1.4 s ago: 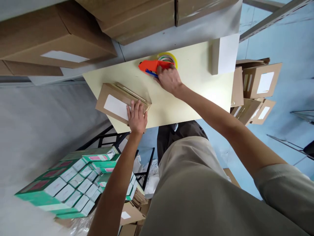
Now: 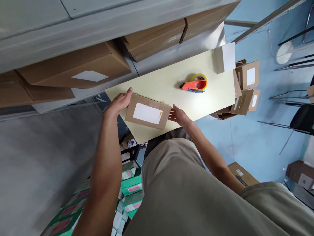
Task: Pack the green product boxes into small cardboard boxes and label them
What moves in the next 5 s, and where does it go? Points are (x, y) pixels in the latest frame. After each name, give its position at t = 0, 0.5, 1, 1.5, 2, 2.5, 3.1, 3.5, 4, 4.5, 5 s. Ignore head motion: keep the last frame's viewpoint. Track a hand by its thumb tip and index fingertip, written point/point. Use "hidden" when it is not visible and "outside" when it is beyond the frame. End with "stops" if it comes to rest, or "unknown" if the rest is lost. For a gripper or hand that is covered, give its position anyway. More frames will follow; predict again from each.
small taped cardboard box: (148, 112) (164, 111) (163, 110) (165, 111) (174, 127) (174, 127) (167, 111) (167, 109) (175, 103) (191, 96) (195, 98)
orange and blue tape dispenser: (195, 84) (195, 84) (195, 84) (193, 83) (216, 76) outside outside stops
left hand: (131, 86)/(131, 95) (155, 116)/(149, 119) (158, 114)/(150, 117) (175, 107)/(166, 98) (207, 95)/(204, 93) (178, 96)/(163, 68) (148, 114)/(145, 114) (154, 119)/(153, 116) (163, 118)/(160, 113) (180, 109)/(174, 100) (179, 99)/(179, 104)
right hand: (173, 101)/(167, 110) (183, 101)/(182, 103) (176, 107)/(179, 98) (195, 94)/(192, 85) (222, 94)/(208, 91) unknown

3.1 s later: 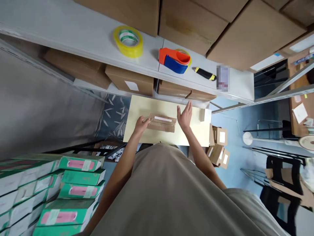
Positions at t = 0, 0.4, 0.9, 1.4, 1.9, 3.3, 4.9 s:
small taped cardboard box: (162, 123) (162, 123) (169, 123) (180, 124) stops
white adhesive label with yellow mark: hidden hidden hidden hidden hidden (206, 114) (208, 103)
left hand: (150, 118)/(148, 118) (151, 125)/(151, 123) (156, 129)/(156, 125) (170, 128)/(169, 121) (173, 121)/(171, 124) (200, 126)/(201, 123) (203, 119)/(202, 114)
right hand: (178, 105)/(187, 100) (174, 126)/(172, 127) (179, 134)/(177, 132) (193, 127)/(189, 126) (197, 122)/(191, 124) (207, 121)/(203, 120) (209, 97)/(209, 98)

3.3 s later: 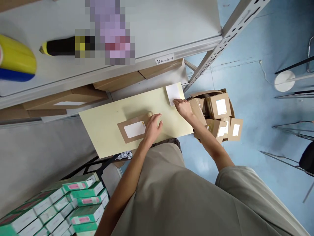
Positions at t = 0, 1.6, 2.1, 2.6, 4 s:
white adhesive label with yellow mark: (174, 94) (169, 76) (170, 76) hidden (115, 140)
left hand: (161, 121)/(163, 115) (172, 103)/(171, 95) (172, 105)/(170, 96) (174, 105)/(171, 94) (110, 162)/(114, 157)
right hand: (177, 104)/(174, 103) (164, 64)/(167, 67) (168, 66)/(170, 67) (179, 57)/(180, 61) (124, 132)/(138, 129)

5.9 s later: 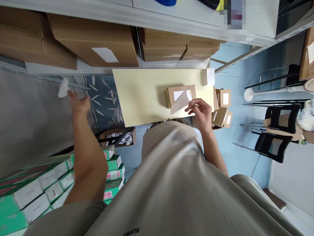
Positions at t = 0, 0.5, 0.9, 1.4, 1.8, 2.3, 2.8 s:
white adhesive label with yellow mark: (181, 102) (189, 93) (187, 88) (191, 94) (189, 99) (190, 104) (189, 98)
right hand: (190, 101)/(189, 106) (196, 91)/(195, 96) (183, 105)/(180, 106) (204, 88)/(201, 90) (204, 102)/(203, 105) (206, 109)/(204, 112) (204, 102)/(203, 105)

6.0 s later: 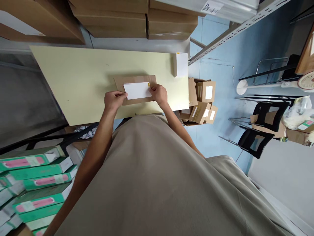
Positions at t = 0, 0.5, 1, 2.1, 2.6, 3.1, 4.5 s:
right hand: (150, 88)/(150, 91) (139, 98)/(145, 84) (123, 101)/(125, 86) (125, 110)/(124, 93) (125, 104)/(125, 90) (136, 95)/(139, 82) (137, 106)/(135, 94)

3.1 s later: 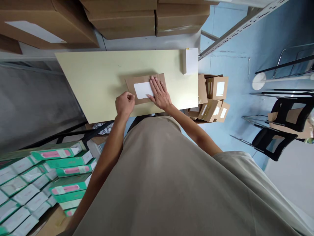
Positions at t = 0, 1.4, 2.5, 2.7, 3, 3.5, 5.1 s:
small taped cardboard box: (146, 88) (147, 89) (147, 90) (154, 96) (158, 105) (181, 121) (219, 87)
white adhesive label with yellow mark: (145, 89) (147, 88) (141, 86) (157, 102) (160, 111) (182, 126) (219, 91)
left hand: (134, 95)/(135, 96) (153, 106)/(144, 91) (138, 107)/(122, 99) (142, 107)/(130, 98) (150, 112)/(142, 105) (175, 129)/(172, 125) (237, 91)/(239, 87)
right hand: (146, 93)/(149, 80) (148, 105)/(145, 93) (162, 105)/(167, 90) (173, 105)/(177, 91) (175, 117)/(178, 106) (200, 134)/(203, 124) (231, 103)/(226, 103)

